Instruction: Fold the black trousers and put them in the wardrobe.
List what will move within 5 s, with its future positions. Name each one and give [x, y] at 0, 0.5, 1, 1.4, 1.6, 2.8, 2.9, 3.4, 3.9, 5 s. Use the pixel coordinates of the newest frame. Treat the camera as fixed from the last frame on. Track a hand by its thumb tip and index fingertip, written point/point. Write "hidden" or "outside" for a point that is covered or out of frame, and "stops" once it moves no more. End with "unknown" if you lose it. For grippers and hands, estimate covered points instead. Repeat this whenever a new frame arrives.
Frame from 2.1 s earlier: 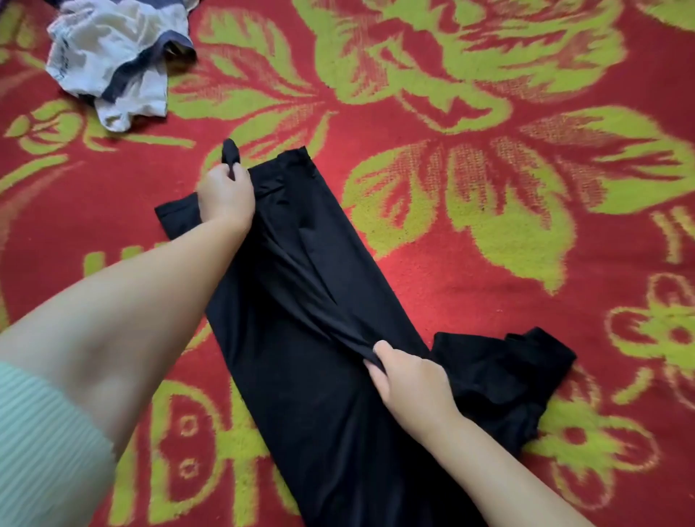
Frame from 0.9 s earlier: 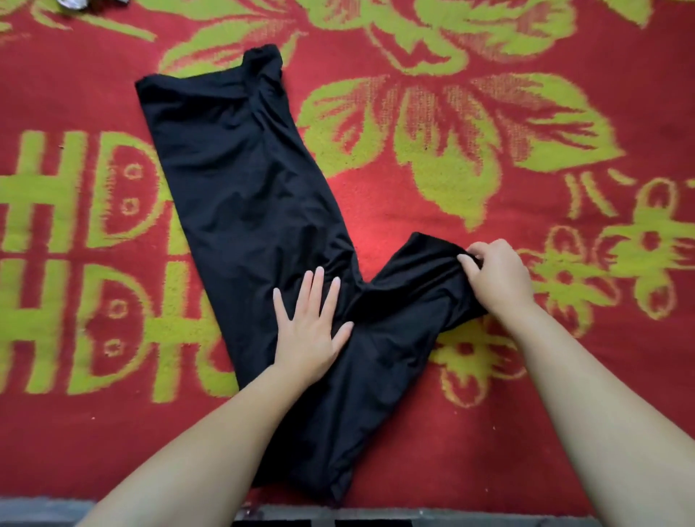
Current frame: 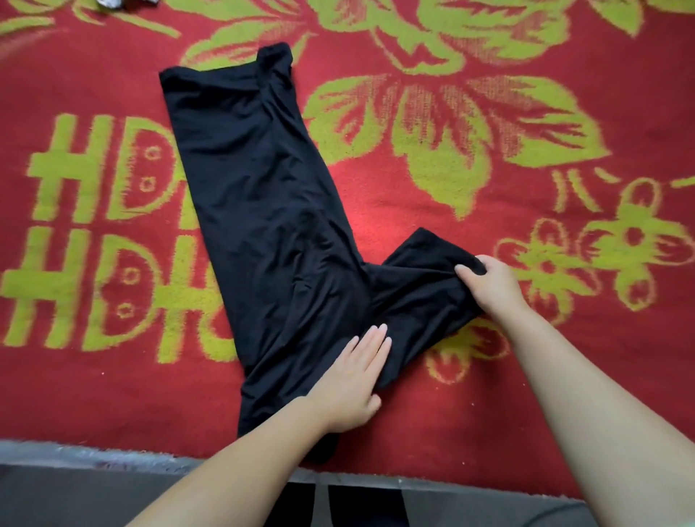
black trousers: [299, 261] [278, 253] [274, 246] [280, 239] [270, 240] [254, 177] [259, 178] [255, 232] [257, 212] [248, 232]
left hand: [375, 383]/[387, 336] [306, 316]/[312, 285] [291, 397]/[308, 347] [248, 419]/[289, 375] [252, 385]/[288, 367] [274, 304]/[257, 242] [264, 291]/[251, 231] [225, 334]/[262, 299] [195, 208]/[206, 200] [209, 291]/[234, 274]
right hand: [458, 264]/[460, 268] [316, 286]/[317, 270] [367, 390]/[329, 333] [402, 380]/[357, 353] [368, 350]/[330, 337] [309, 288]/[295, 237] [344, 295]/[312, 237] [324, 308]/[304, 306] [294, 181]/[286, 164] [298, 248]/[268, 245]

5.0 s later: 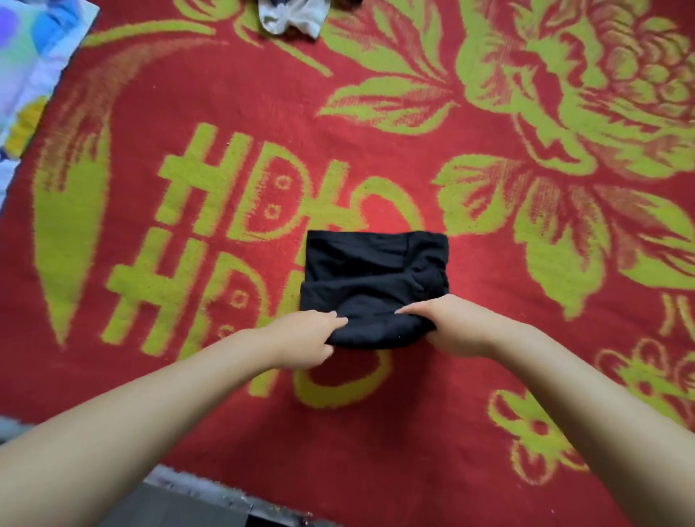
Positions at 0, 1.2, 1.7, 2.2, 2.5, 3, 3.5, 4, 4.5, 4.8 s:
black trousers: [375, 289] [372, 233] [318, 256] hidden hidden hidden hidden outside outside outside
left hand: [327, 340]/[345, 323] [327, 271]/[360, 229] [282, 271]/[319, 211] outside outside unknown
right hand: [429, 323]/[392, 307] [411, 277]/[391, 233] [393, 265]/[361, 210] outside outside unknown

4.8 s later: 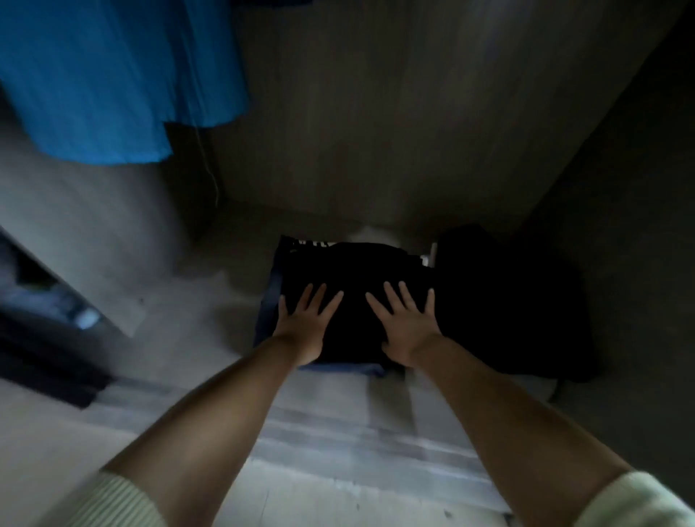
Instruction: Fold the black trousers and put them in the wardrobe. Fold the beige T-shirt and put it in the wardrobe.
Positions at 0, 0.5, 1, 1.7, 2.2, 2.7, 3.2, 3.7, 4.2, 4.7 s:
black trousers: [355, 304] [366, 186] [366, 186] hidden hidden hidden hidden hidden hidden hidden
left hand: [321, 329]/[340, 288] [310, 380]/[358, 309] unknown
right hand: [378, 339]/[369, 291] [426, 392]/[405, 332] unknown

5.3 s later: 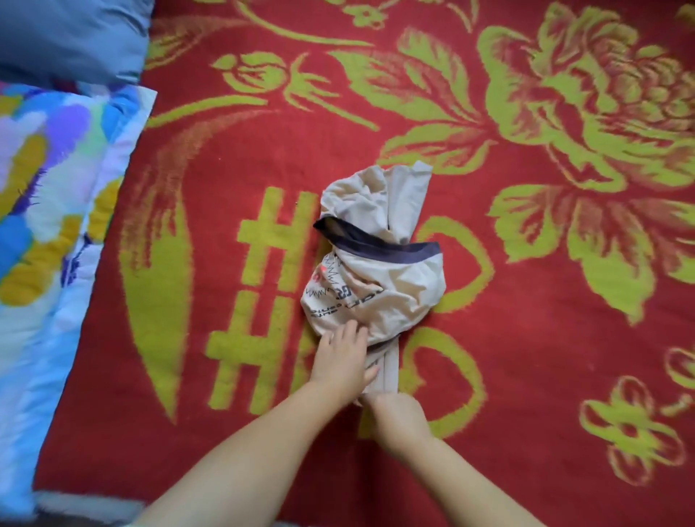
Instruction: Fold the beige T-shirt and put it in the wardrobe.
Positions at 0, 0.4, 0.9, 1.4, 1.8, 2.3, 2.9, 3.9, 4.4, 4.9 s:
beige T-shirt with dark trim: [375, 272] [382, 287] [401, 346] [454, 255] [520, 149] [559, 245] [621, 246] hidden outside hidden
left hand: [375, 367]/[359, 335] [340, 317]/[345, 321] [435, 333]/[395, 373] outside/[157, 48] unknown
right hand: [375, 412]/[357, 401] [420, 341]/[411, 297] [533, 265]/[508, 250] unknown

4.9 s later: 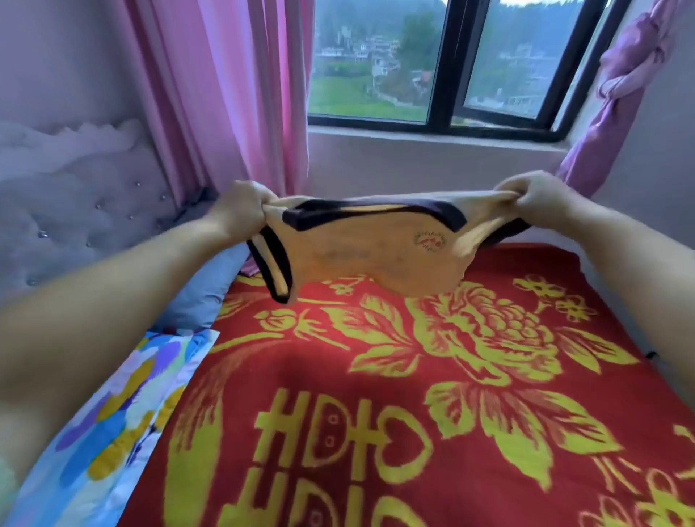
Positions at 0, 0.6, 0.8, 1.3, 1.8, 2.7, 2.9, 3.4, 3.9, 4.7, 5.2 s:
beige T-shirt with dark trim: [380, 248] [358, 462] [358, 486] [358, 439] [358, 438] [353, 495] [353, 503] [360, 456] [357, 462] [344, 447] [352, 453]
left hand: [268, 214]/[275, 216] outside outside [287, 403]/[294, 393] [304, 511]/[294, 476] outside outside [303, 411]/[301, 388] [293, 474]/[275, 455] [241, 500]/[241, 509] [258, 492]/[254, 503]
right hand: [508, 208]/[491, 210] outside outside [430, 426]/[432, 421] [417, 495]/[422, 466] outside outside [424, 416]/[421, 399] [408, 461]/[412, 438] [288, 418]/[288, 420] [252, 456]/[274, 422]

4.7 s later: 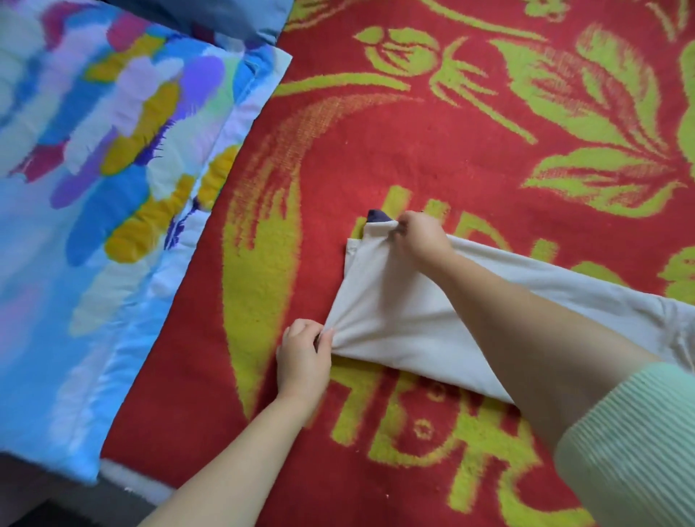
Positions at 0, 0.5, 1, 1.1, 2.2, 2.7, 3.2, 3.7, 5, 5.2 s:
beige T-shirt with dark trim: [505, 310] [522, 326] [598, 344] [606, 353] [624, 355] [616, 412] [614, 471] [617, 461] [661, 436] [670, 435]
left hand: [327, 330]/[327, 342] [353, 328]/[345, 337] [512, 352]/[498, 362] [591, 378]/[567, 379] [540, 379]/[564, 355] [522, 432]/[558, 416] [486, 520]/[542, 481] [480, 428]/[515, 446] [583, 401]/[663, 407] [584, 404]/[655, 409]
right hand: [405, 234]/[402, 235] [343, 274]/[378, 233] [516, 270]/[519, 274] [578, 283]/[584, 283] [684, 432]/[651, 381] [690, 489]/[638, 455] outside outside/[544, 521] [599, 512]/[666, 457] [653, 500]/[681, 451]

